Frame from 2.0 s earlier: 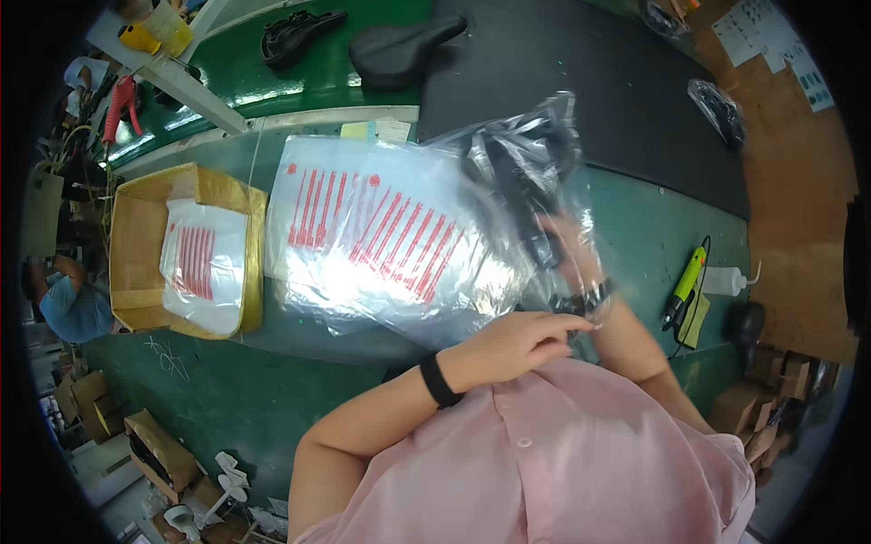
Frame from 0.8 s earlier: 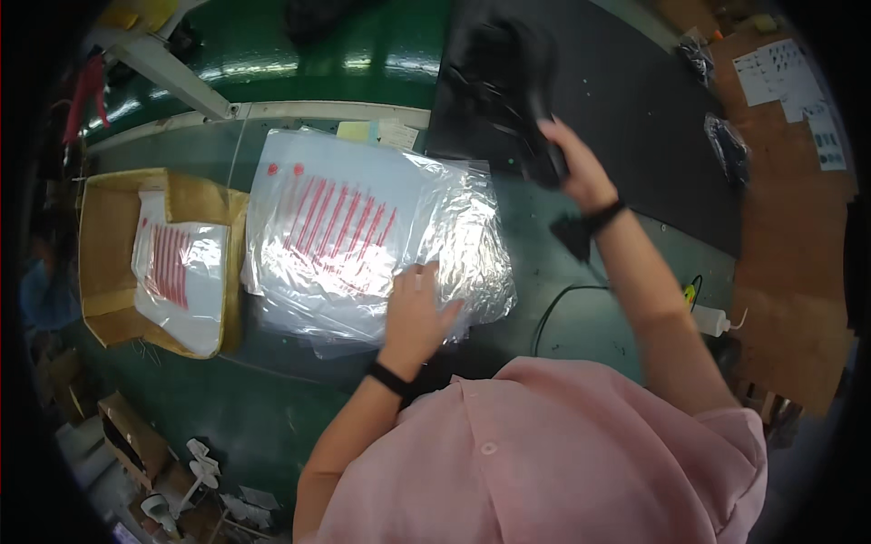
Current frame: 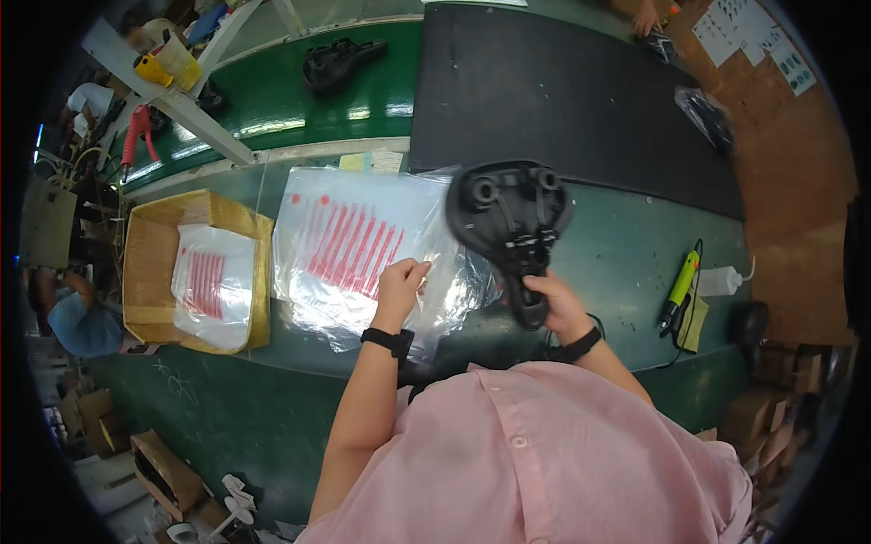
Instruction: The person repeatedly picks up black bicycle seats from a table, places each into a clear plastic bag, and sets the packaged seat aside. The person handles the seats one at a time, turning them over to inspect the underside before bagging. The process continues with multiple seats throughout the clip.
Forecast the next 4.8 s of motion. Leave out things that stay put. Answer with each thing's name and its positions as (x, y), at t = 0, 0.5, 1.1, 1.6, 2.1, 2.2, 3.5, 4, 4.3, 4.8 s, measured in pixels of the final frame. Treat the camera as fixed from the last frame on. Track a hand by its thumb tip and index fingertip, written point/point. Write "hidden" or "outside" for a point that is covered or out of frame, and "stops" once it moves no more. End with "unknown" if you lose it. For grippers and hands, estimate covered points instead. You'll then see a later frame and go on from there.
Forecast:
black bicycle seat: (512, 224) (436, 224) (435, 230) (403, 292) (436, 233) (452, 210) (596, 17) hidden hidden hidden
black bicycle seat: (336, 64) (336, 64) (336, 64) (336, 64) (336, 64) (336, 64) (346, 99) (476, 128) (592, 214) (572, 273)
clear plastic bag with red print: (381, 256) (368, 256) (382, 272) (416, 292) (445, 247) (467, 225) (596, 17) hidden hidden hidden
left hand: (430, 273)/(425, 278) (315, 271)/(320, 271) (373, 288)/(375, 289) (354, 276)/(363, 269) (502, 370)/(516, 352) (537, 357)/(551, 335) (339, 266)/(325, 241) (415, 267)/(401, 235) (416, 275)/(400, 242) (426, 252)/(417, 259)
right hand: (524, 275)/(508, 264) (449, 271)/(447, 250) (457, 285)/(452, 258) (477, 303)/(461, 271) (465, 292)/(462, 267) (482, 264)/(485, 243) (388, 113)/(393, 90) (542, 187)/(485, 212) (579, 277)/(575, 264) (562, 316)/(570, 303)

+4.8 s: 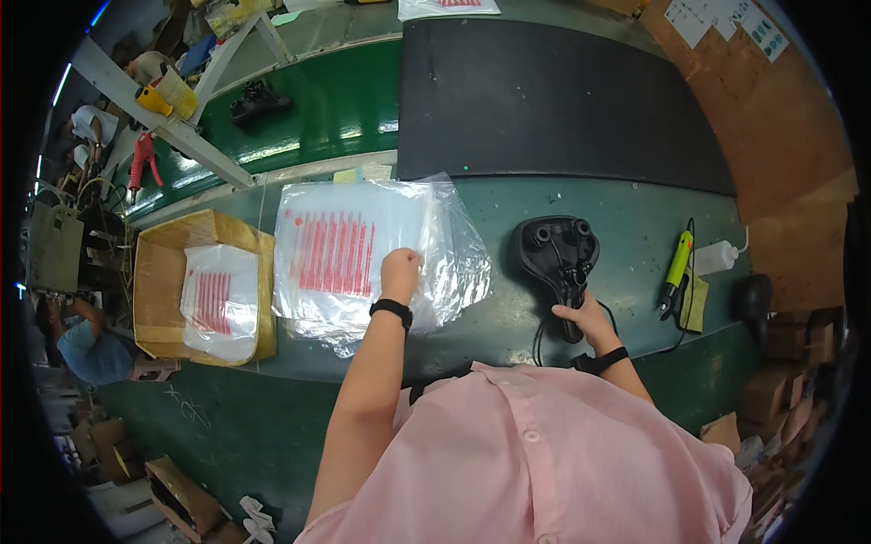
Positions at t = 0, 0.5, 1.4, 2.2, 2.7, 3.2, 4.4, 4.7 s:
black bicycle seat: (559, 261) (521, 234) (390, 242) (457, 224) (598, 48) (598, 48) hidden hidden
black bicycle seat: (257, 103) (257, 103) (257, 103) (257, 103) (257, 103) (292, 89) (561, 270) (551, 271)
clear plastic bag with red print: (361, 254) (365, 263) (380, 274) (473, 240) (607, 49) (607, 49) hidden hidden
left hand: (421, 258)/(413, 266) (412, 272)/(407, 280) (370, 270)/(378, 265) (540, 341)/(557, 315) (431, 309)/(419, 274) (435, 318)/(430, 288) (431, 291)/(428, 284) (416, 277)/(411, 290)
right hand: (557, 308)/(565, 295) (525, 283)/(521, 272) (441, 289)/(440, 246) (464, 275)/(470, 256) (480, 67)/(483, 70) (332, 103)/(341, 80) (571, 316)/(597, 287) (559, 300)/(556, 292)

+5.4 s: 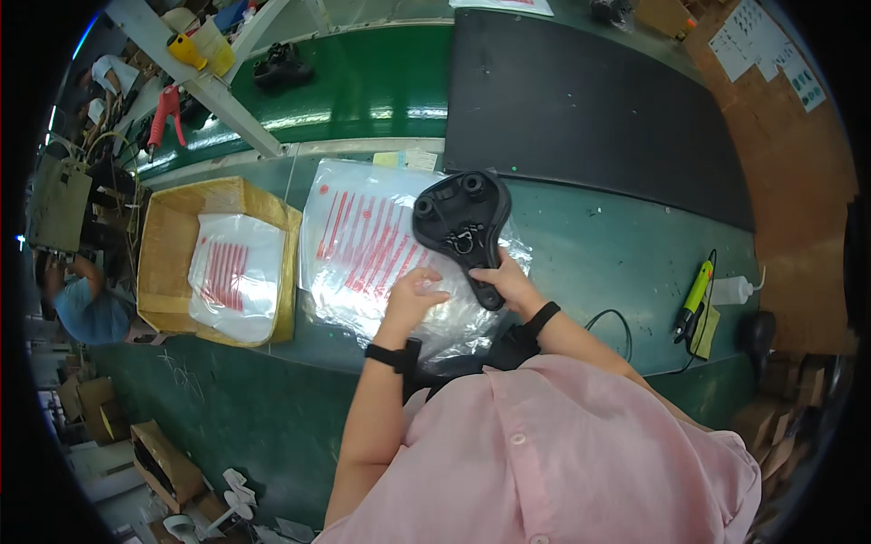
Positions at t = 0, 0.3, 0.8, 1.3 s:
black bicycle seat: (463, 226) (502, 207) (459, 290) (490, 236)
clear plastic bag with red print: (415, 272) (429, 281) (436, 267) (518, 249)
left hand: (441, 293)/(436, 284) (399, 292)/(397, 286) (397, 256)/(399, 256) (609, 354)/(620, 336)
right hand: (471, 272)/(477, 247) (512, 261)/(524, 228) (506, 309)/(502, 283) (507, 282)/(512, 255)

